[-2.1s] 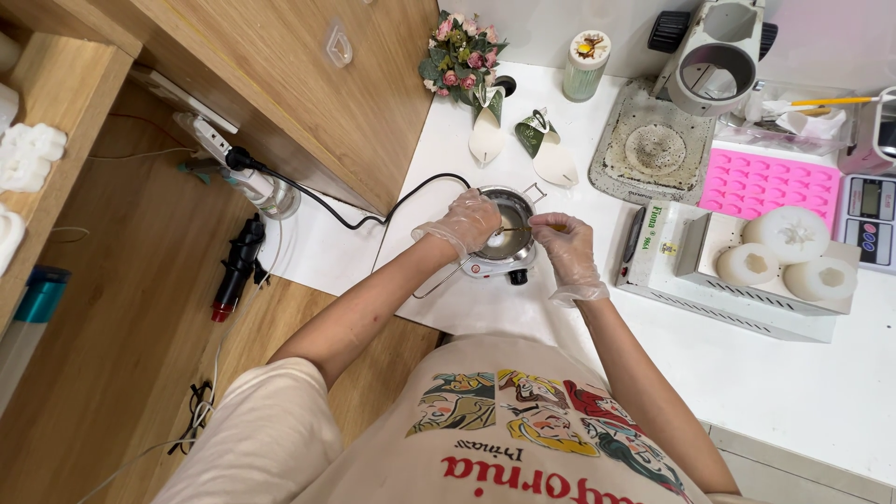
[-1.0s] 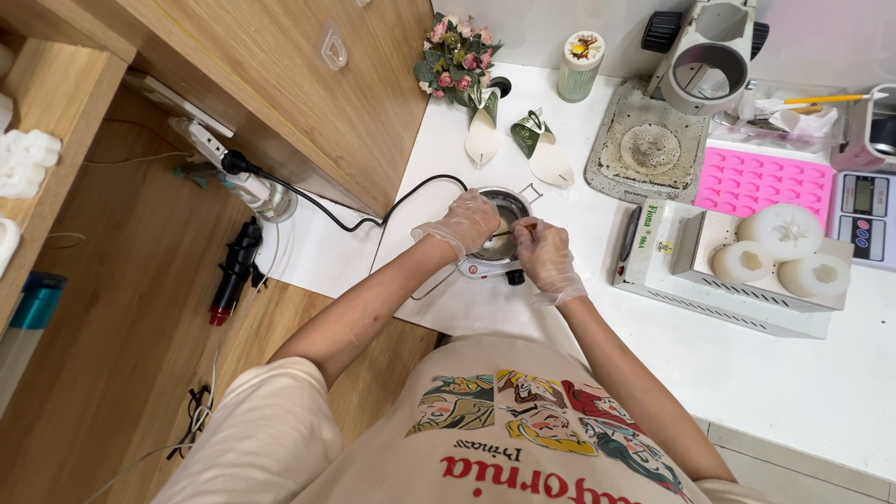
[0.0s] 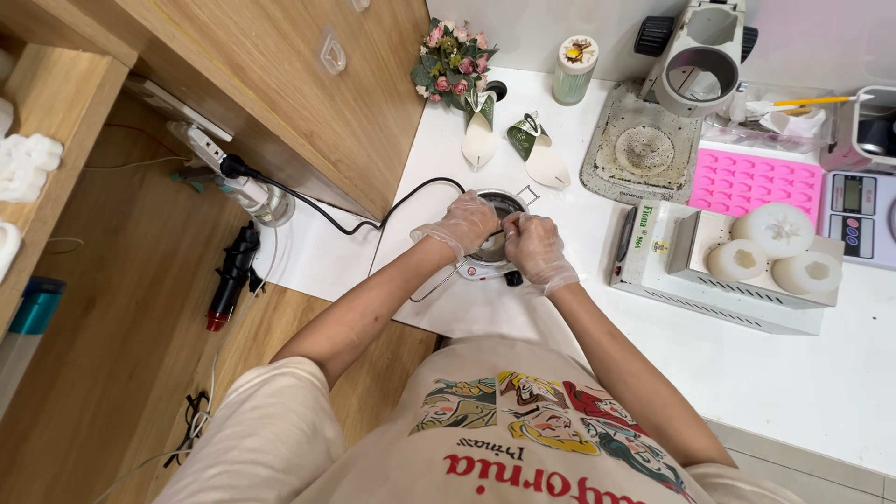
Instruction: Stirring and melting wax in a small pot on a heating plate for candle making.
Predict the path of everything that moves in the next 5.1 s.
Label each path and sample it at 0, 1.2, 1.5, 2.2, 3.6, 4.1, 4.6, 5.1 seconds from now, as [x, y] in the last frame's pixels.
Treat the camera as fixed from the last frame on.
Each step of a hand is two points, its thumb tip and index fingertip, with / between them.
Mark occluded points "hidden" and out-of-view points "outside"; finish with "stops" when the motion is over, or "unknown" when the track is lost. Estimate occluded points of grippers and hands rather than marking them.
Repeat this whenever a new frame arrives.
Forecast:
small gold spoon: [500, 231] [543, 223] [533, 224] [525, 229] [529, 219] [523, 224] [520, 224] [514, 216]
right hand: [509, 225]/[507, 224] [557, 219]/[551, 218] [539, 227]/[534, 223] [532, 225]/[529, 226] [539, 218]/[534, 218] [534, 220]/[527, 221] [531, 219]/[526, 219] [520, 206]/[518, 211]

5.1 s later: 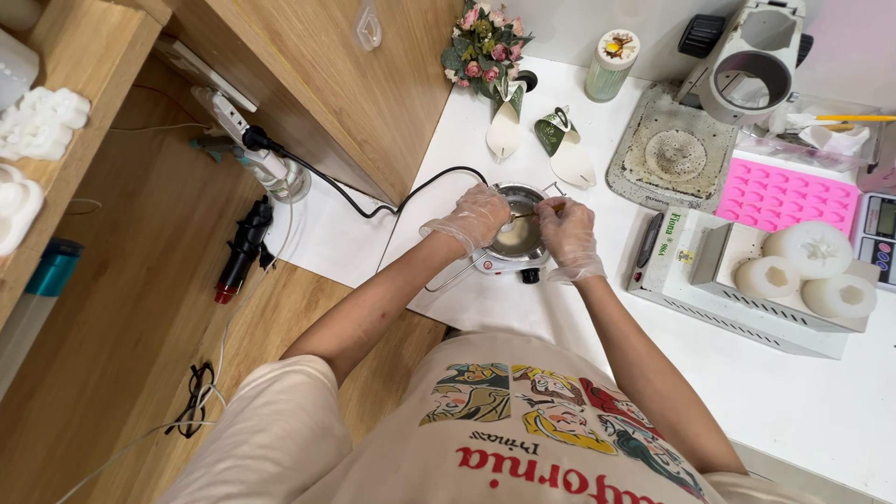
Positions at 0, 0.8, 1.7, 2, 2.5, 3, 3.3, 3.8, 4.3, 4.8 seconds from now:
small gold spoon: [533, 214] [534, 217] [542, 214] [541, 220] [530, 219] [527, 220] [527, 224] [532, 223] [538, 223] [548, 225]
right hand: [541, 205]/[538, 210] [542, 215]/[537, 219] [550, 214]/[545, 213] [555, 216]/[549, 217] [541, 216]/[537, 217] [538, 218]/[533, 219] [534, 222]/[530, 223] [538, 222]/[533, 222] [545, 219]/[540, 218] [559, 219]/[555, 222]

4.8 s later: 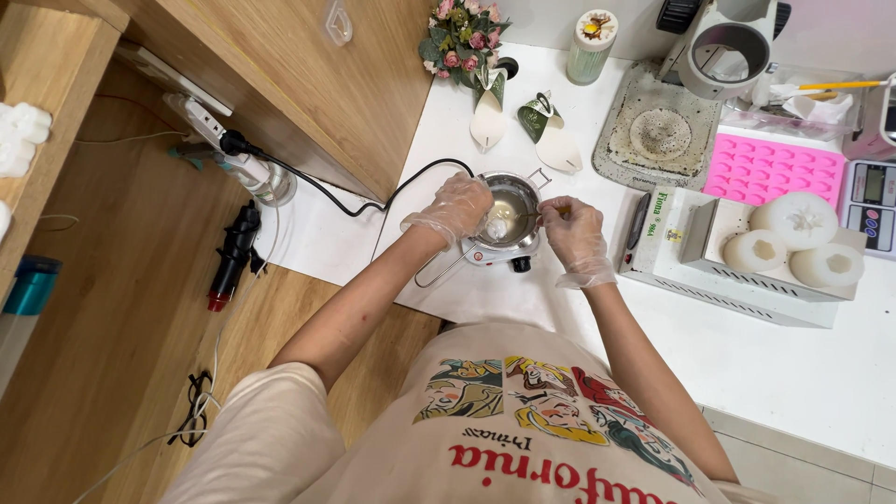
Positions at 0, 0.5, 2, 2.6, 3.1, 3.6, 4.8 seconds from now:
small gold spoon: [536, 214] [532, 212] [504, 215] [501, 212] [499, 210] [504, 209] [508, 206]
white candle wick with wax: [494, 225] [477, 217] [473, 218] [481, 226] [486, 220] stops
left hand: [476, 217]/[472, 209] [458, 214]/[455, 210] [460, 220]/[452, 214] [468, 226]/[455, 221] [474, 225]/[463, 216] [471, 222]/[460, 217] [467, 223]/[461, 219]
right hand: [546, 207]/[543, 210] [539, 204]/[537, 208] [507, 207]/[507, 210] [506, 204]/[507, 205] [502, 203]/[507, 203] [507, 210]/[508, 209] [513, 201]/[511, 204]

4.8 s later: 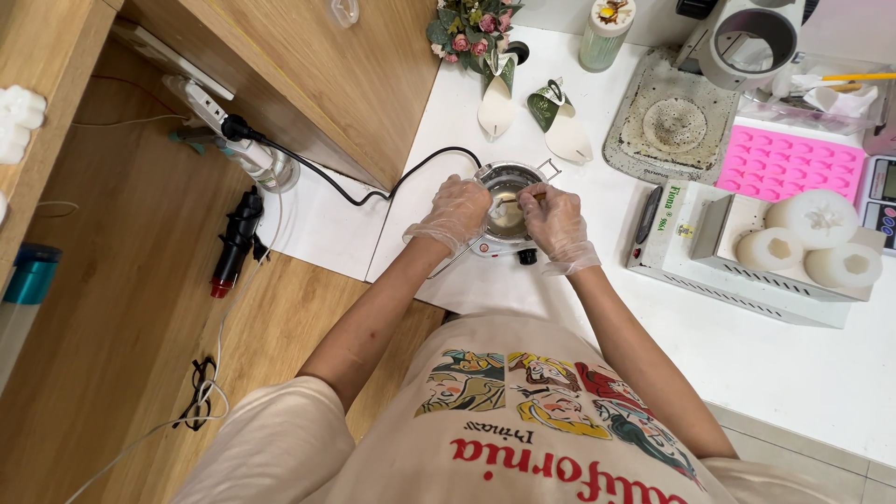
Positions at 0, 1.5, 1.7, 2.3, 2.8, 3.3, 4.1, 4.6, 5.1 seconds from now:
small gold spoon: [518, 200] [541, 205] [545, 205] [536, 199] [543, 199] [555, 199] [555, 211] [496, 217] [496, 217]
white candle wick with wax: [497, 213] [505, 213] [507, 211] [506, 206] [506, 204] [499, 203] [492, 202] [489, 201] [483, 185]
right hand: [523, 195]/[521, 199] [549, 193]/[545, 199] [554, 194]/[550, 200] [538, 193]/[536, 197] [549, 190]/[547, 194] [566, 190]/[560, 192] [565, 209]/[560, 201] [566, 209]/[585, 179] [489, 208]/[490, 197]

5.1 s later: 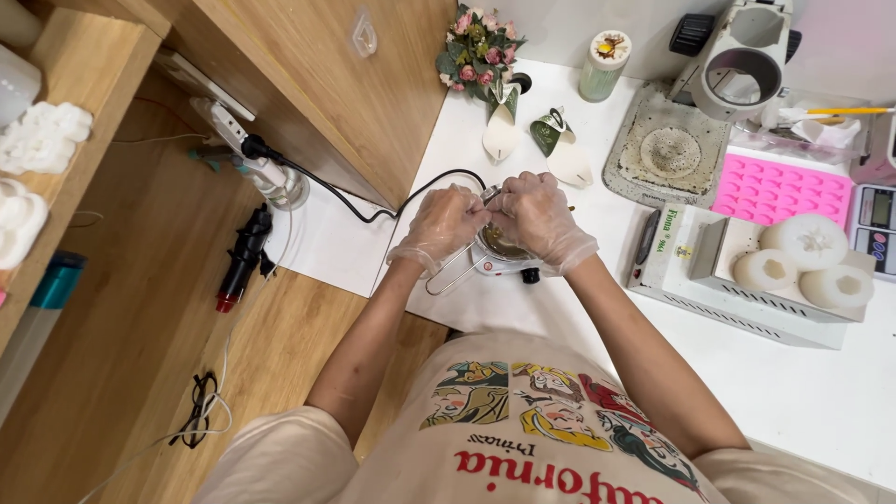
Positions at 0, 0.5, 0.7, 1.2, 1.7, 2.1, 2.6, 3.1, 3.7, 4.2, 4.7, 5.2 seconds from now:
white candle wick with wax: [489, 200] [498, 213] [496, 216] [493, 216] [484, 217] [480, 222] [479, 227] stops
left hand: [485, 217]/[477, 218] [490, 222]/[479, 228] [485, 222]/[477, 228] [478, 221]/[467, 228] [466, 217]/[461, 221] [463, 220]/[455, 223] [464, 220]/[456, 227] stops
right hand: [494, 223]/[495, 212] [504, 225]/[501, 217] [510, 225]/[505, 218] [511, 217]/[506, 213] [513, 209]/[514, 209] [522, 198]/[521, 202] [523, 201]/[513, 203] [525, 206]/[519, 207] [524, 212]/[525, 208] [521, 211]/[519, 209] [524, 214]/[523, 211] [525, 211]/[511, 211]

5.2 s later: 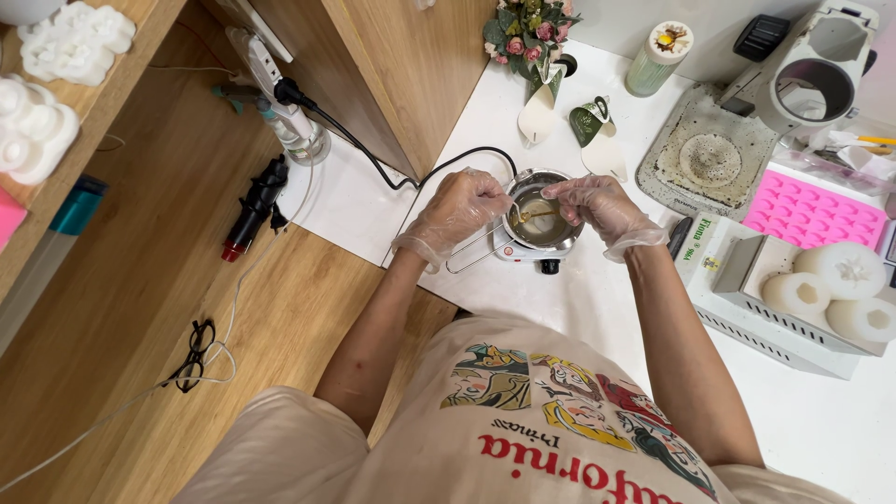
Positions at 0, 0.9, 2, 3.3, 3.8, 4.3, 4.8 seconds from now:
white candle wick with wax: [518, 211] [536, 190] [546, 209] [554, 184] [548, 195] [551, 192] [478, 171]
left hand: [507, 204]/[497, 208] [528, 190]/[522, 192] [529, 185]/[529, 183] [531, 194]/[526, 207] [524, 201]/[519, 215] [519, 201]/[515, 213] [453, 195]/[445, 205]
right hand: [563, 198]/[548, 195] [538, 200]/[533, 187] [545, 184]/[542, 187] [556, 186]/[552, 185] [570, 177]/[567, 176] [581, 175]/[576, 171] [565, 185]/[563, 178]

